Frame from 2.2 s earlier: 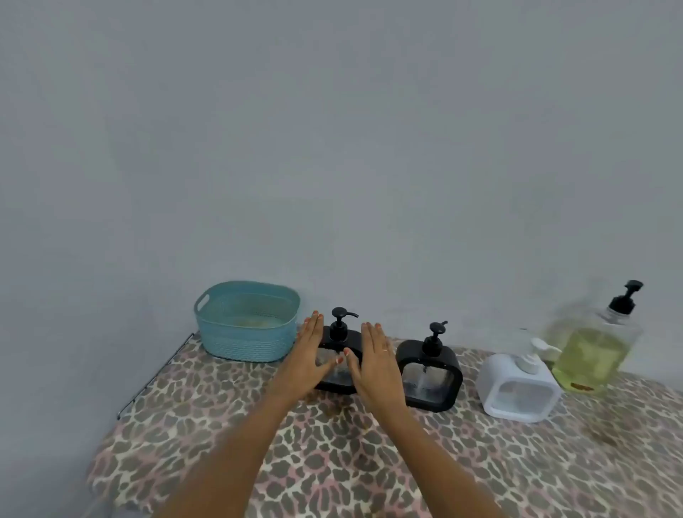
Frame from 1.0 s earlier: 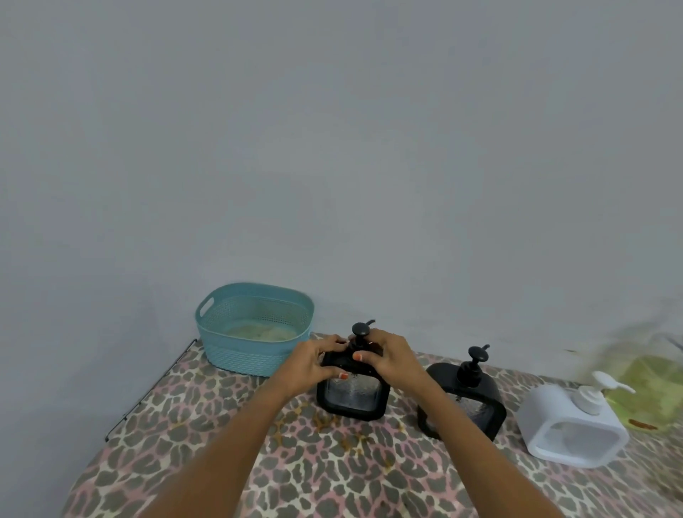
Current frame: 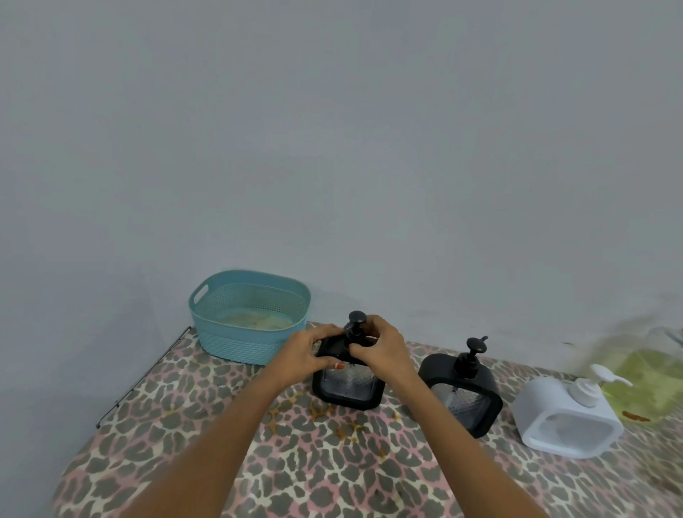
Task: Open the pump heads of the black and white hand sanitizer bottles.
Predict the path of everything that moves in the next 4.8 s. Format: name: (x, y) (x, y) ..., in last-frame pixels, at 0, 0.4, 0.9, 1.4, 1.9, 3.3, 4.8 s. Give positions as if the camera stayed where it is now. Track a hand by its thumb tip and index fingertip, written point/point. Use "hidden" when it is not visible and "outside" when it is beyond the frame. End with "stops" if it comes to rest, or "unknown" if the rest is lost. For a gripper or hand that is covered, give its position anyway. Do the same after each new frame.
small black pump head: (355, 332) (356, 333) (356, 334) (357, 333) (370, 298) (332, 456) hidden
left hand: (342, 364)/(346, 329) (344, 364)/(347, 328) (343, 364)/(349, 330) (342, 364)/(348, 330) (343, 367)/(347, 329) (344, 362)/(343, 330) (448, 387)/(445, 352)
right hand: (351, 343)/(353, 322) (346, 340)/(356, 325) (343, 339)/(360, 323) (347, 337)/(358, 324) (366, 299)/(372, 282) (334, 440)/(340, 448) (452, 361)/(462, 355)

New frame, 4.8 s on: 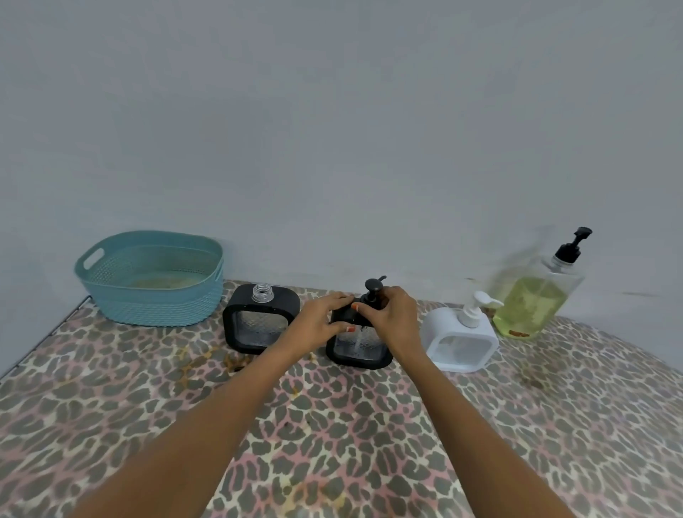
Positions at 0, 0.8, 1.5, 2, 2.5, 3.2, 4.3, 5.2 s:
small black pump head: (372, 299) (369, 298) (369, 297) (368, 298) (369, 299) (373, 290) (382, 360) (360, 411)
right hand: (356, 300)/(367, 295) (356, 300)/(368, 291) (363, 304)/(368, 284) (361, 306)/(370, 283) (360, 306)/(372, 290) (367, 294)/(376, 278) (382, 348)/(382, 341) (363, 389)/(365, 394)

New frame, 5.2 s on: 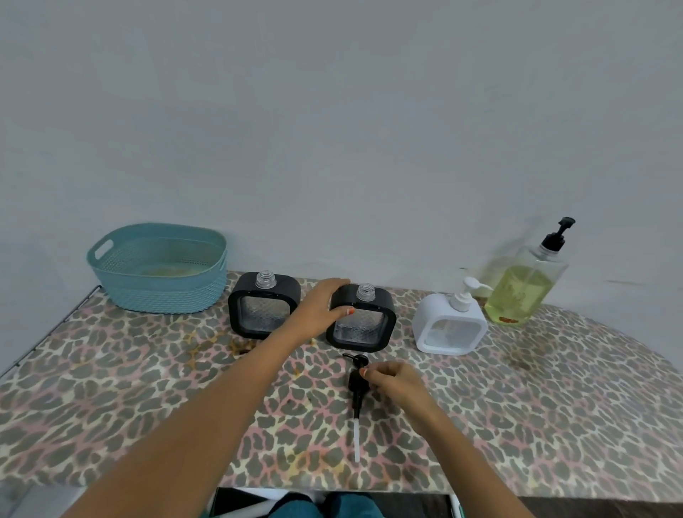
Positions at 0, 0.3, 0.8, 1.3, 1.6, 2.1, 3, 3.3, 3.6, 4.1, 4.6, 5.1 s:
white pump head: (463, 298) (463, 298) (464, 296) (462, 298) (462, 299) (463, 298) (464, 298) (464, 298) (463, 298) (463, 298) (473, 288) (523, 258)
left hand: (354, 305)/(351, 277) (377, 281)/(374, 260) (450, 322)/(444, 298) (443, 325)/(440, 289) (441, 322)/(441, 291) (441, 326)/(438, 287) (442, 326)/(438, 288) (443, 326)/(437, 288) (442, 326)/(438, 289) (442, 327)/(437, 289) (441, 326)/(436, 288) (436, 328)/(436, 288)
right hand: (361, 368)/(362, 374) (405, 341)/(405, 345) (454, 302)/(466, 292) (450, 300)/(458, 299) (457, 306)/(455, 293) (455, 303)/(462, 286) (454, 302)/(467, 287) (450, 302)/(471, 284) (456, 304)/(472, 286) (456, 304)/(470, 285) (463, 288)/(479, 278) (517, 253)/(532, 244)

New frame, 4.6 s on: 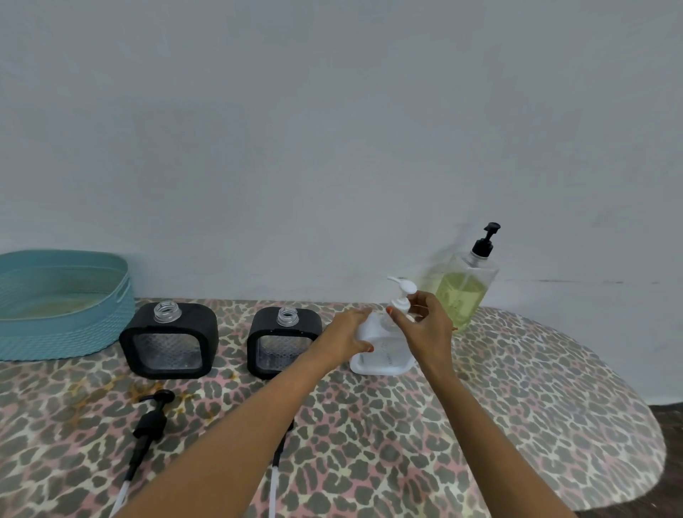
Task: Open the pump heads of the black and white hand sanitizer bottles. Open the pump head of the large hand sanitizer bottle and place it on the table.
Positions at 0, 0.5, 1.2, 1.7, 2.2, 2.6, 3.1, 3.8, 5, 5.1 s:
white pump head: (401, 303) (442, 271) (393, 415) (389, 419) (392, 426) stops
large clear bottle of yellow sanitizer: (462, 293) (462, 293) (462, 293) (462, 293) (462, 293) (462, 293) (466, 295) (509, 286) (358, 426) (359, 427)
black pump head with long clear tube: (482, 247) (482, 247) (482, 247) (482, 247) (482, 247) (482, 247) (482, 250) (520, 224) (383, 339) (384, 340)
left hand: (373, 346)/(368, 303) (368, 348)/(368, 303) (372, 346)/(369, 303) (382, 343)/(369, 298) (407, 300)/(394, 279) (446, 279)/(432, 254) (471, 280)/(453, 254) (499, 265)/(484, 233) (361, 391)/(350, 336) (363, 390)/(350, 334)
right hand: (390, 304)/(407, 292) (435, 266)/(452, 256) (388, 404)/(391, 407) (387, 403)/(390, 409) (462, 329)/(471, 320) (483, 293)/(505, 267) (468, 288)/(479, 263) (495, 278)/(515, 235) (359, 410)/(389, 342) (361, 411)/(391, 343)

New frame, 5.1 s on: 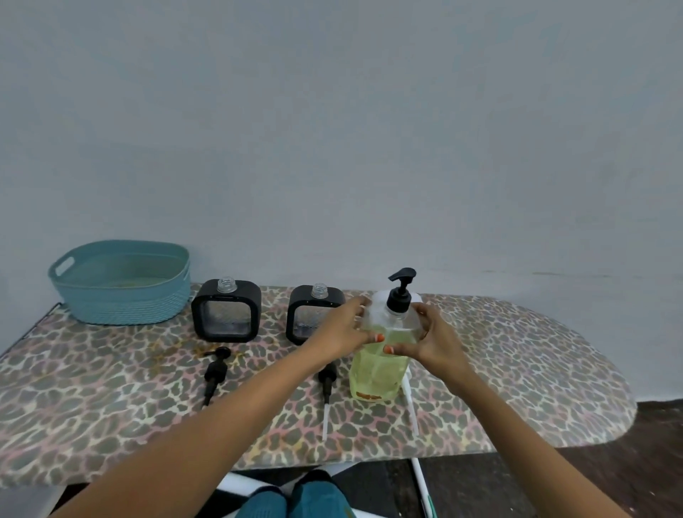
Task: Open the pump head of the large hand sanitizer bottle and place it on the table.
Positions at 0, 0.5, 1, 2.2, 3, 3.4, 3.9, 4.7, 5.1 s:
black pump head with long clear tube: (399, 299) (399, 299) (401, 294) (401, 293) (400, 295) (399, 296) (400, 296) (409, 279) (478, 231)
left hand: (384, 336)/(373, 299) (402, 338)/(383, 293) (402, 340)/(383, 296) stops
right hand: (382, 353)/(404, 307) (395, 328)/(397, 284) (382, 305)/(391, 298) (387, 303)/(393, 284) (389, 301)/(394, 275) (397, 305)/(394, 280) (394, 300)/(397, 272) (394, 283)/(407, 266) (460, 231)/(467, 218)

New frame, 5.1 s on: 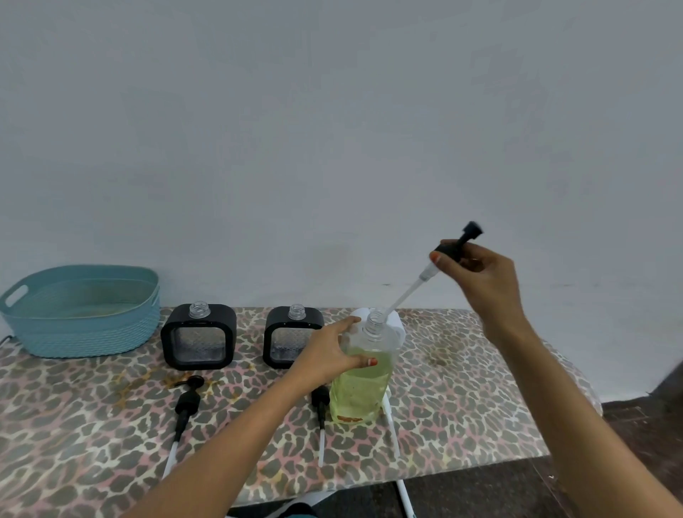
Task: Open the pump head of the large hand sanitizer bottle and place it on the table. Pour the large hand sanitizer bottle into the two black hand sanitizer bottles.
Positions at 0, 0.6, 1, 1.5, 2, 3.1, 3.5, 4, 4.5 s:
black pump head with long clear tube: (448, 253) (516, 240) (517, 250) (575, 333) (530, 405) (517, 408) (517, 408) (517, 408) hidden
left hand: (379, 364)/(358, 315) (380, 364)/(358, 314) (380, 366)/(359, 316) (386, 367)/(363, 315) (379, 359)/(368, 312) (376, 364)/(361, 313) (382, 365)/(361, 316) (208, 333)/(190, 305) (201, 352)/(180, 313)
right hand: (432, 252)/(438, 239) (506, 232)/(508, 222) (506, 242)/(508, 235) (573, 321)/(568, 318) (529, 397)/(531, 403) (452, 363)/(456, 354) (352, 389)/(363, 344) (349, 391)/(358, 351) (358, 401)/(361, 362)

